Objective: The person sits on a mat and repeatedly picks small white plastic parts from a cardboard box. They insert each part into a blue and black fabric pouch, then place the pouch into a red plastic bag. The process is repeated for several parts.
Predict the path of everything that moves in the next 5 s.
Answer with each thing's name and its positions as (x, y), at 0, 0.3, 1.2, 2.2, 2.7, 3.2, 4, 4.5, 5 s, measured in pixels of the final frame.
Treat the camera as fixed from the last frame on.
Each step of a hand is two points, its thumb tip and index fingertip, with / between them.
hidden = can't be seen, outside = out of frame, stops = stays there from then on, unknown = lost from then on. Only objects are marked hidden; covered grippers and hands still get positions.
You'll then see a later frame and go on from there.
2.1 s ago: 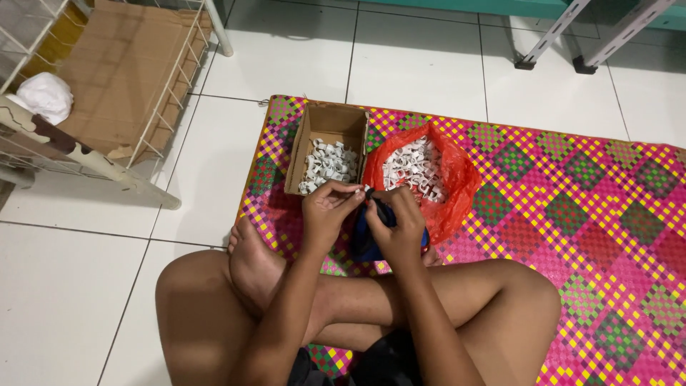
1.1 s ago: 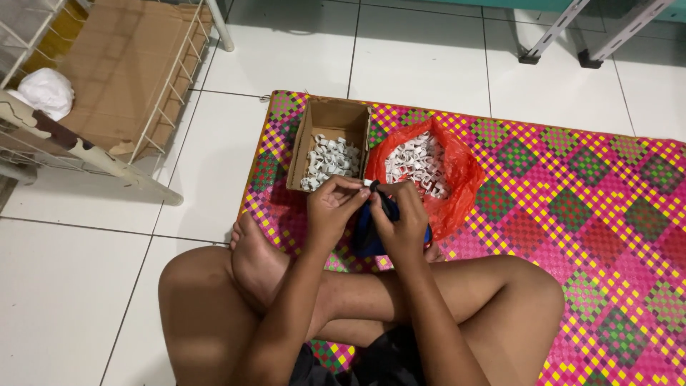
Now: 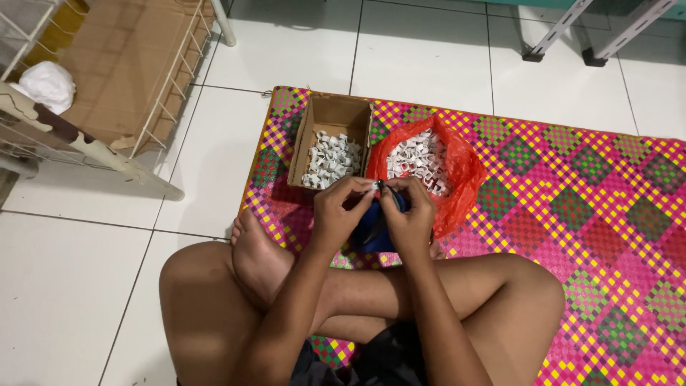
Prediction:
blue and black fabric pouch: (377, 223) (376, 223) (377, 223) (371, 240) (368, 242) (372, 231) (465, 168) (555, 167) (548, 164)
small white plastic clip: (374, 186) (374, 184) (376, 185) (363, 203) (372, 189) (367, 187) (321, 142) hidden hidden
left hand: (375, 190)/(372, 191) (375, 188)/(372, 191) (373, 189)/(380, 179) (362, 206)/(364, 201) (371, 191)/(375, 183) (367, 192)/(367, 185) (327, 141)/(329, 131) (409, 175)/(428, 153) (401, 175)/(420, 160)
right hand: (385, 190)/(386, 186) (384, 189)/(386, 185) (383, 188)/(385, 183) (373, 199)/(375, 191) (383, 192)/(387, 182) (377, 188)/(378, 180) (486, 106)/(489, 101) (646, 110)/(644, 110) (626, 118)/(626, 122)

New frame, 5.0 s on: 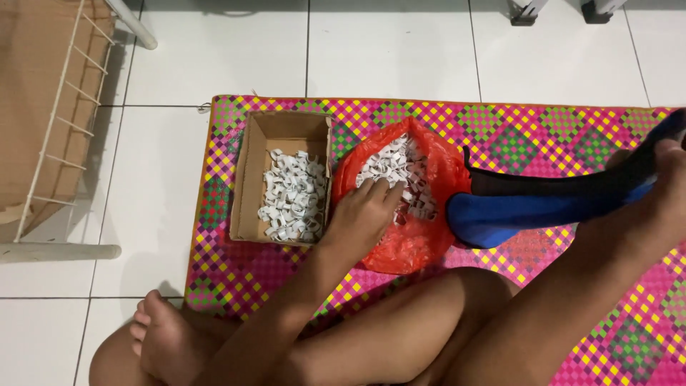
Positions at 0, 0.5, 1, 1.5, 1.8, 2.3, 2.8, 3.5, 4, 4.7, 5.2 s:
blue and black fabric pouch: (557, 200) (500, 190) (349, 233) (327, 229) (326, 225) (317, 223) (317, 223) (338, 237) (324, 233) (344, 228) (346, 232)
small white plastic clip: hidden (317, 106) (309, 152) (304, 147) (308, 146) (293, 144) (293, 155) (312, 165) (315, 149) (313, 157) (319, 160)
left hand: (373, 209)/(394, 191) (306, 112)/(324, 92) (303, 166)/(296, 151) (297, 154)/(300, 131) (304, 158)/(302, 138) (291, 150)/(288, 135) (298, 163)/(290, 153) (309, 167)/(303, 164) (308, 156)/(302, 154) (308, 160)/(303, 154) (312, 164)/(311, 157)
right hand: (670, 145)/(667, 146) (579, 131)/(592, 110) (348, 177)/(356, 163) (332, 153)/(333, 139) (320, 156)/(333, 148) (303, 155)/(308, 147) (306, 164)/(313, 154) (338, 160)/(338, 160) (315, 155)/(320, 154) (338, 159)/(337, 154) (340, 161)/(326, 158)

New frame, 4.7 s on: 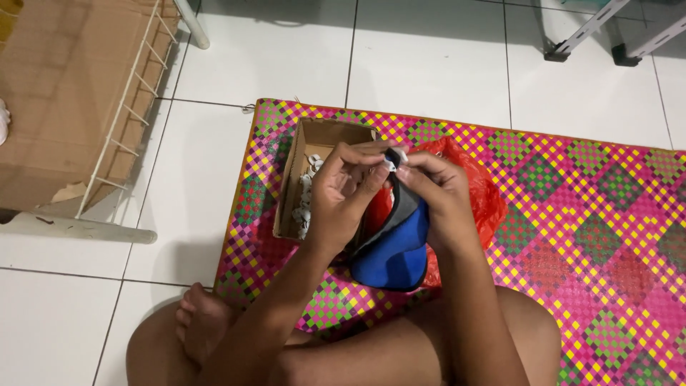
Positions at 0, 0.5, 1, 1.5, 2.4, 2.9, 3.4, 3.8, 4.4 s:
left hand: (386, 167)/(379, 162) (390, 172)/(386, 166) (398, 177)/(393, 172) (388, 167)/(378, 164) (386, 169)/(377, 170) (380, 166)/(370, 168) (380, 159)/(369, 152) (387, 167)/(384, 150) (380, 162)/(373, 151)
right hand: (399, 169)/(398, 165) (402, 171)/(386, 167) (405, 171)/(389, 168) (397, 163)/(402, 163) (397, 170)/(390, 177) (389, 166)/(393, 168) (386, 163)/(390, 164) (394, 167)/(384, 172) (387, 165)/(387, 171)

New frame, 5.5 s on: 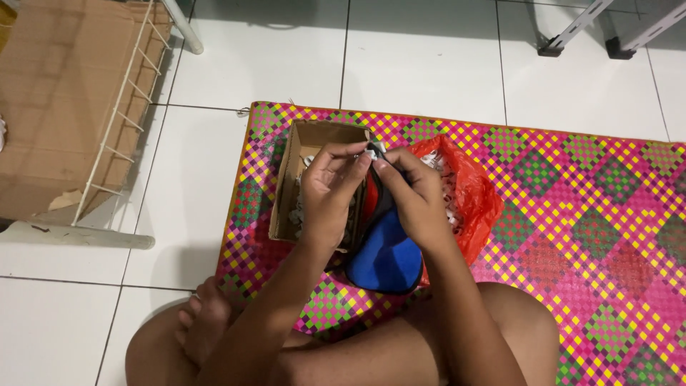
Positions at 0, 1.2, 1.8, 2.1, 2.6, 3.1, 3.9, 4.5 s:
small white plastic clip: (372, 154) (383, 165) (372, 155) (379, 162) (373, 151) (374, 155) stops
left hand: (368, 157)/(363, 145) (379, 168)/(374, 155) (369, 159)/(359, 150) (372, 164)/(368, 152) (367, 155)/(363, 148) (372, 158)/(364, 151) stops
right hand: (381, 162)/(373, 171) (388, 160)/(382, 177) (373, 164)/(380, 163) (389, 161)/(383, 173) (377, 170)/(365, 157) (381, 161)/(390, 156) (385, 162)/(375, 166) (382, 163)/(383, 178)

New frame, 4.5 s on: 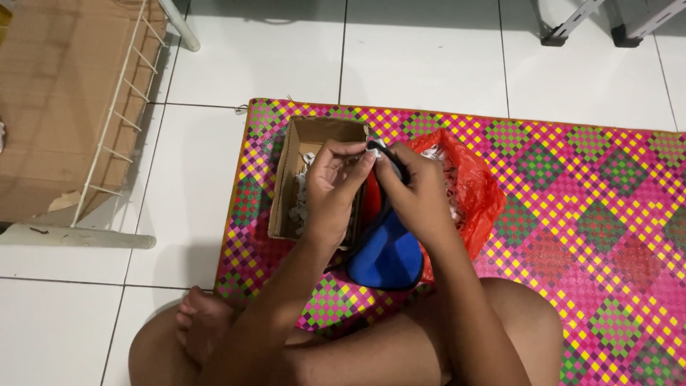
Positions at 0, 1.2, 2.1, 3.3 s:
right hand: (380, 159)/(381, 174) (390, 158)/(386, 175) (389, 159)/(381, 171) (382, 159)/(378, 157)

